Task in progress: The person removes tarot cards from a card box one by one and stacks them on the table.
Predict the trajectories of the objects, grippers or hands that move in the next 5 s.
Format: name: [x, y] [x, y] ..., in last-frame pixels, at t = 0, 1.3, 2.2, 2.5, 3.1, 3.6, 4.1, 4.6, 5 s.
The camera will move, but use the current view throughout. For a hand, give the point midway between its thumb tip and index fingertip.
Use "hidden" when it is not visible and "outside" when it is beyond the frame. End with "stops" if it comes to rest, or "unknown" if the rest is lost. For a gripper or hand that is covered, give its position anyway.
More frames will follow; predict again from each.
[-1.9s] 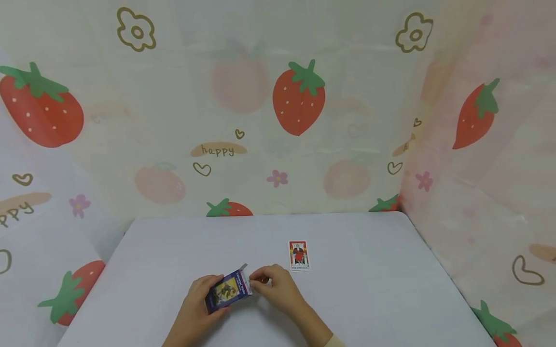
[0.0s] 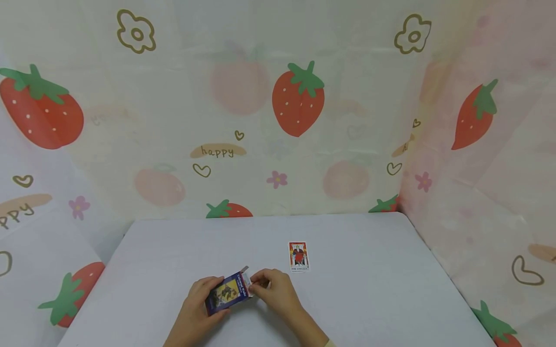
tarot card with yellow rainbow: hidden [246, 282] [255, 276] [259, 273] [266, 270] [274, 266] [281, 261] [290, 255] [293, 253]
right hand: [249, 277] [260, 266] [269, 259] [274, 258] [281, 254] [288, 249] [293, 243] [297, 236] [298, 231]

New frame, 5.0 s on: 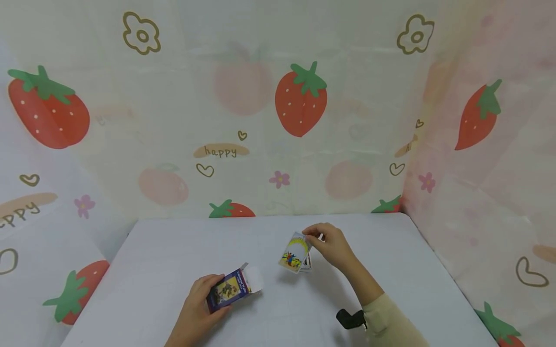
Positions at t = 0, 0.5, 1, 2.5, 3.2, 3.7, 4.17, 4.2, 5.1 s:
right hand: [300, 231] [299, 229] [298, 228] [297, 233] [296, 236] [296, 237] [298, 232] [298, 231] [284, 242]

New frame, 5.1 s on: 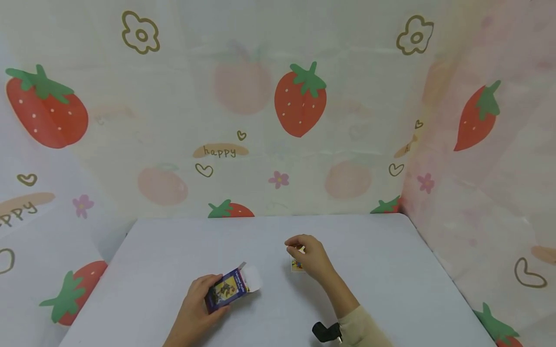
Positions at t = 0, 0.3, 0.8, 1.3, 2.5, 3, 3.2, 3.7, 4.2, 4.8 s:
tarot card with blue figure and column of coins: hidden hidden hidden hidden hidden hidden hidden [247, 284] [251, 280] [257, 274]
right hand: [283, 242] [275, 248] [262, 259] [252, 268] [248, 278] [251, 278] [252, 277] [255, 272] [261, 266] [270, 258]

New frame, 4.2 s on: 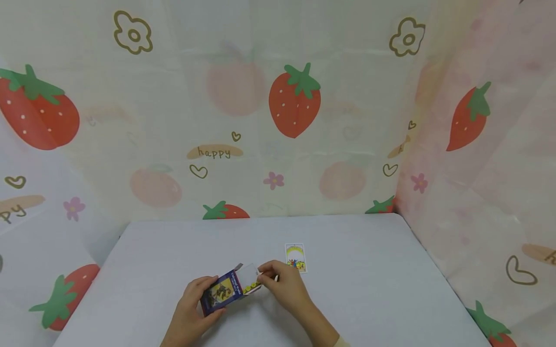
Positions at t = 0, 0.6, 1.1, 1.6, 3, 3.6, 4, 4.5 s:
purple tarot card box: [221, 293] [221, 292] [221, 292] [220, 290] [221, 292] [222, 291] [228, 288] [242, 284]
tarot card with blue figure and column of coins: [246, 281] [252, 276] [260, 269] [267, 262] [292, 252] [294, 255] [295, 257] [297, 260]
left hand: [224, 285] [223, 284] [223, 284] [222, 282] [223, 285] [223, 284] [229, 280] [241, 277]
right hand: [256, 267] [266, 259] [274, 252] [281, 245] [290, 229] [291, 234] [291, 236] [293, 239]

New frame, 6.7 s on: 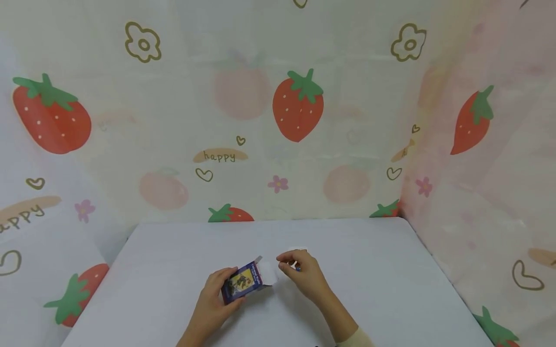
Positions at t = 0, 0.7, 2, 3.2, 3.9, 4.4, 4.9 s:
tarot card with red-robed figure: hidden hidden hidden [262, 276] [267, 273] [271, 270] [276, 267]
right hand: [275, 255] [269, 266] [265, 274] [272, 268] [279, 262] [284, 258] [289, 253]

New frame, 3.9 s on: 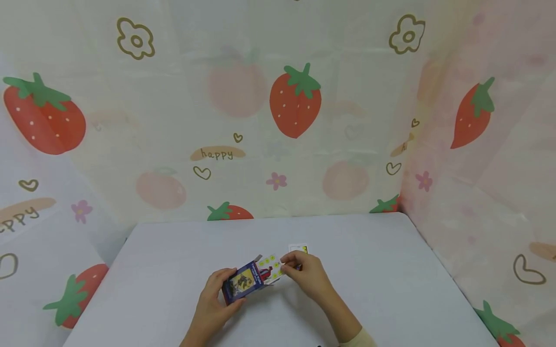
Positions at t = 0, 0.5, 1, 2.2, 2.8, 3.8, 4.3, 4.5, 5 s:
tarot card with red-robed figure: [267, 271] [271, 268] [275, 264] [295, 249] [298, 250] [299, 256] stops
right hand: [278, 259] [283, 255] [288, 250] [302, 228] [299, 226] [296, 234] stops

